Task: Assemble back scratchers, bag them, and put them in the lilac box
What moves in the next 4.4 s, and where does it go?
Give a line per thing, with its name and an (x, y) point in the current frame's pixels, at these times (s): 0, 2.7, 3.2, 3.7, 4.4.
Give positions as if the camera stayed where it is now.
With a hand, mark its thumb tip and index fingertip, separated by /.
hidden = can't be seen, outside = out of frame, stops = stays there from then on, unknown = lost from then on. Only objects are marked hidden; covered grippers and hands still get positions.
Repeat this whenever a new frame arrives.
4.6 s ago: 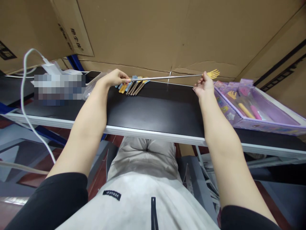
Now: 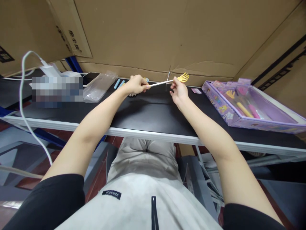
yellow telescopic back scratcher: (164, 82) (151, 94) (151, 94) (151, 94) (157, 92)
right hand: (172, 68)/(173, 82) (167, 89)/(166, 88) (166, 90)/(166, 88) (169, 96)/(169, 93) (167, 92)/(166, 92)

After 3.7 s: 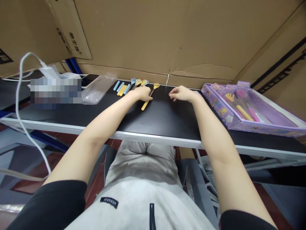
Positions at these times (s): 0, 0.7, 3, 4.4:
yellow telescopic back scratcher: (150, 96) (156, 94) stops
left hand: (151, 100)/(147, 100) (157, 95)/(155, 92) unknown
right hand: (168, 98)/(169, 96) (166, 94)/(166, 94) (165, 97)/(162, 96) (150, 95)/(154, 93)

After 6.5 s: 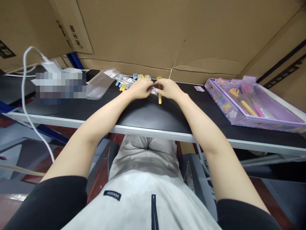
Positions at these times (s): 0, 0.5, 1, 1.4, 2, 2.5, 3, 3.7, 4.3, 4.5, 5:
yellow telescopic back scratcher: (160, 93) (160, 93) (160, 93) (160, 93) (162, 91) (171, 92) (176, 87) (174, 86) (173, 88) (171, 89) (162, 87)
clear plastic sleeve bag: (130, 81) (134, 80) (139, 82) (136, 82) (131, 82) (130, 81) (129, 81) (127, 80) (125, 80) (126, 81) (130, 83)
left hand: (149, 92)/(152, 91) (145, 92)/(145, 87) (140, 89)/(138, 85) (147, 91)/(146, 88) (138, 87)/(140, 86) (138, 86)/(140, 85) (137, 85)/(139, 85) (136, 84)/(138, 84) (136, 84)/(137, 83) (138, 86)/(139, 85) (141, 87)/(142, 86)
right hand: (153, 90)/(153, 87) (157, 84)/(157, 87) (160, 82)/(159, 86) (158, 85)/(157, 87) (164, 91)/(160, 93) (174, 97)/(172, 96) (185, 93)/(184, 93) (180, 88)/(184, 88) (177, 89)/(182, 90) (174, 90)/(180, 90) (166, 90)/(169, 89)

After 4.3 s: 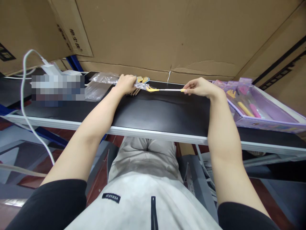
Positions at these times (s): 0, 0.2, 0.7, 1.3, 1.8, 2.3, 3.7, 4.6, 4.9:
yellow telescopic back scratcher: (171, 90) (169, 90) (160, 89) (147, 91) (143, 86) (139, 88) (146, 92) (153, 94) (159, 94)
clear plastic sleeve bag: (124, 82) (126, 83) (130, 85) (135, 88) (130, 83) (131, 86) (140, 90) (153, 91) (161, 91)
left hand: (136, 86)/(136, 85) (137, 88)/(138, 87) (140, 89)/(141, 88) (145, 92)/(146, 91) (141, 88)/(142, 87) (142, 90)/(145, 89) (148, 91)/(150, 93) (152, 94)/(155, 88) (152, 98)/(156, 97)
right hand: (175, 91)/(180, 92) (173, 91)/(178, 92) (164, 92)/(168, 91) (159, 93)/(160, 91) (164, 91)/(165, 92) (158, 92)/(160, 94) (157, 93)/(151, 94) (147, 97)/(147, 100) (149, 97)/(150, 100)

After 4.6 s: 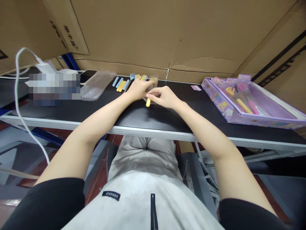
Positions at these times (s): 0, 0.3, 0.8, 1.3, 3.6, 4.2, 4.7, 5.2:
yellow telescopic back scratcher: (151, 92) (157, 92) (155, 93) (151, 93) (142, 92) (142, 92) (142, 92) (144, 95)
clear plastic sleeve bag: (152, 89) (160, 88) (158, 93) (156, 93) (147, 91) (147, 91) (147, 91) (150, 94)
small lilac label card: hidden hidden hidden hidden hidden hidden (192, 66) (176, 81)
left hand: (150, 92)/(154, 86) (150, 96)/(154, 96) (151, 93)/(155, 94) (149, 96)/(151, 96) (136, 94)/(140, 95) (136, 94)/(140, 95) (136, 95)/(143, 93) (137, 98)/(145, 96)
right hand: (144, 96)/(145, 98) (147, 95)/(148, 98) (157, 101)/(157, 97) (162, 100)/(161, 95) unknown

